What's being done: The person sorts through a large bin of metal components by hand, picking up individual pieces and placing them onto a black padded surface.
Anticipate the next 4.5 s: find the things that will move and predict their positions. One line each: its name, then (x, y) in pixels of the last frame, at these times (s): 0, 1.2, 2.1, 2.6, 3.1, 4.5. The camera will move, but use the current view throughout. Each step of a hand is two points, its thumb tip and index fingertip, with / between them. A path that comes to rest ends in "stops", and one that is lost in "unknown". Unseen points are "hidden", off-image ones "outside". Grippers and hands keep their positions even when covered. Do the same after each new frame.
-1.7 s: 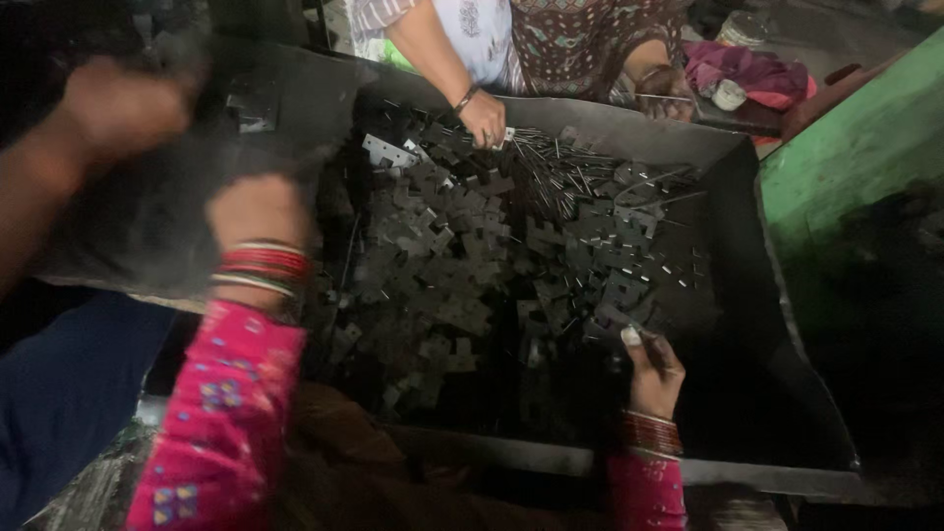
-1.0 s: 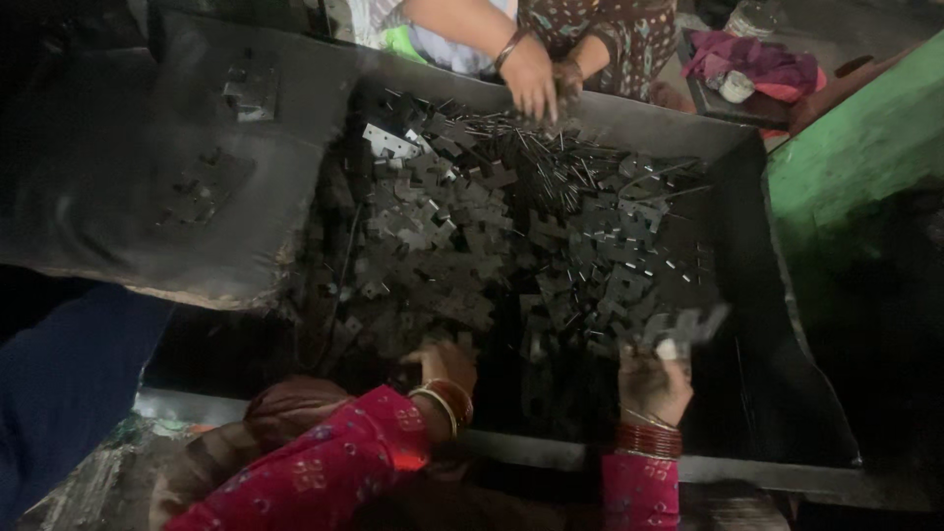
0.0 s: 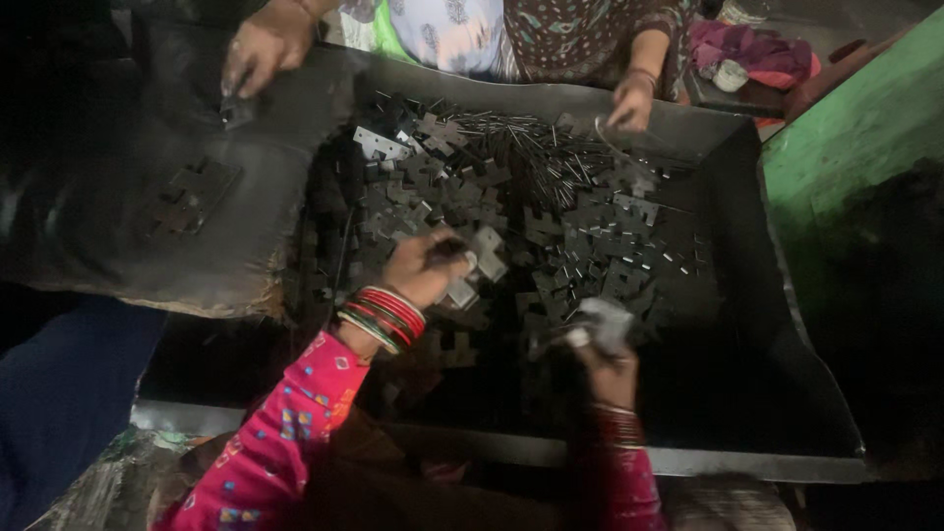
notched metal hinge plate: (475, 265) (226, 153) (168, 172) hidden hidden hidden
notched metal hinge plate: hidden hidden hidden hidden (490, 275) (197, 193)
left hand: (466, 269)/(459, 246) (227, 180)/(229, 184) (463, 350)/(462, 343) (483, 302)/(467, 278) (487, 275)/(477, 268) (465, 318)/(472, 300)
right hand: (578, 337)/(585, 322) (523, 344)/(546, 323) (566, 320)/(562, 312) (487, 349)/(478, 332) (586, 325)/(567, 321) (621, 325)/(629, 307)

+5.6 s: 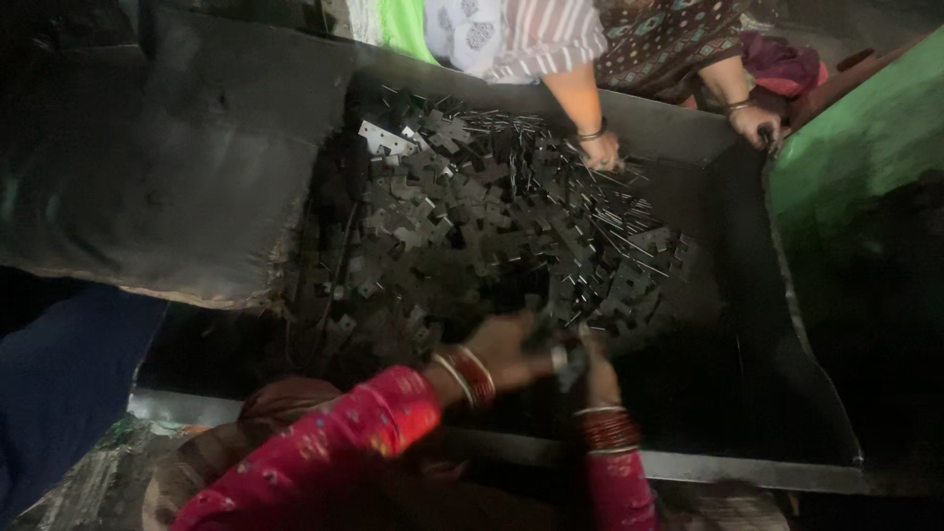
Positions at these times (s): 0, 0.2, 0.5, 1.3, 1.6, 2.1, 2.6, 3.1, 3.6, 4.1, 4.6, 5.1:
notched metal hinge plate: (568, 358) (531, 334) (212, 127) (212, 148) hidden hidden hidden hidden hidden hidden hidden hidden
notched metal hinge plate: hidden hidden hidden (656, 289) (624, 297) (471, 323) hidden hidden hidden hidden hidden hidden
notched metal hinge plate: hidden hidden hidden hidden hidden hidden hidden (500, 298) (343, 147) (186, 174) stops
left hand: (557, 361)/(542, 336) (518, 343)/(512, 326) (250, 152)/(240, 154) (462, 331)/(458, 332) (451, 338)/(455, 331) (436, 327)/(447, 319) (450, 318)/(455, 311) (497, 300)/(497, 285) (358, 197)/(354, 200) (349, 175)/(341, 168) (453, 283)/(455, 270) (468, 261)/(458, 252)
right hand: (583, 332)/(567, 336) (557, 330)/(543, 333) (517, 334)/(552, 338) (643, 322)/(678, 290) (635, 312)/(628, 286) (473, 331)/(481, 320) (496, 337)/(503, 324) (565, 330)/(558, 331) (526, 379)/(528, 353) (523, 379)/(526, 350) (542, 381)/(542, 354) (573, 356)/(574, 345)

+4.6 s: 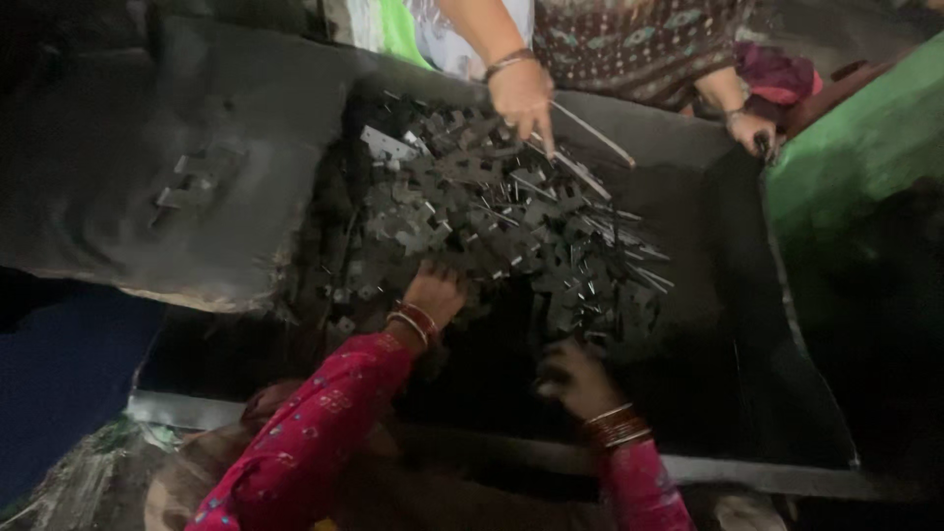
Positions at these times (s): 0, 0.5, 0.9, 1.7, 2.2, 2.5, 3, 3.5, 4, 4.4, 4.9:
notched metal hinge plate: hidden hidden (492, 271) (407, 232) (209, 199) stops
notched metal hinge plate: hidden hidden hidden hidden hidden hidden (483, 270) (498, 256) (500, 290) (154, 171) (201, 201)
left hand: (455, 292)/(457, 280) (470, 270)/(460, 261) (492, 251)/(490, 241) (412, 252)/(407, 259) (331, 200)/(321, 210) (446, 326)/(445, 323) (467, 263)/(471, 249) (477, 275)/(473, 247) (502, 293)/(485, 295) (146, 169)/(141, 161) (424, 352)/(419, 344)
right hand: (543, 390)/(543, 363) (574, 365)/(575, 354) (609, 360)/(606, 348) (528, 386)/(551, 382) (524, 388)/(530, 389) (660, 358)/(618, 336) (450, 412)/(463, 393) (608, 348)/(591, 338) (546, 357)/(533, 345) (531, 389)/(557, 367) (575, 372)/(590, 352)

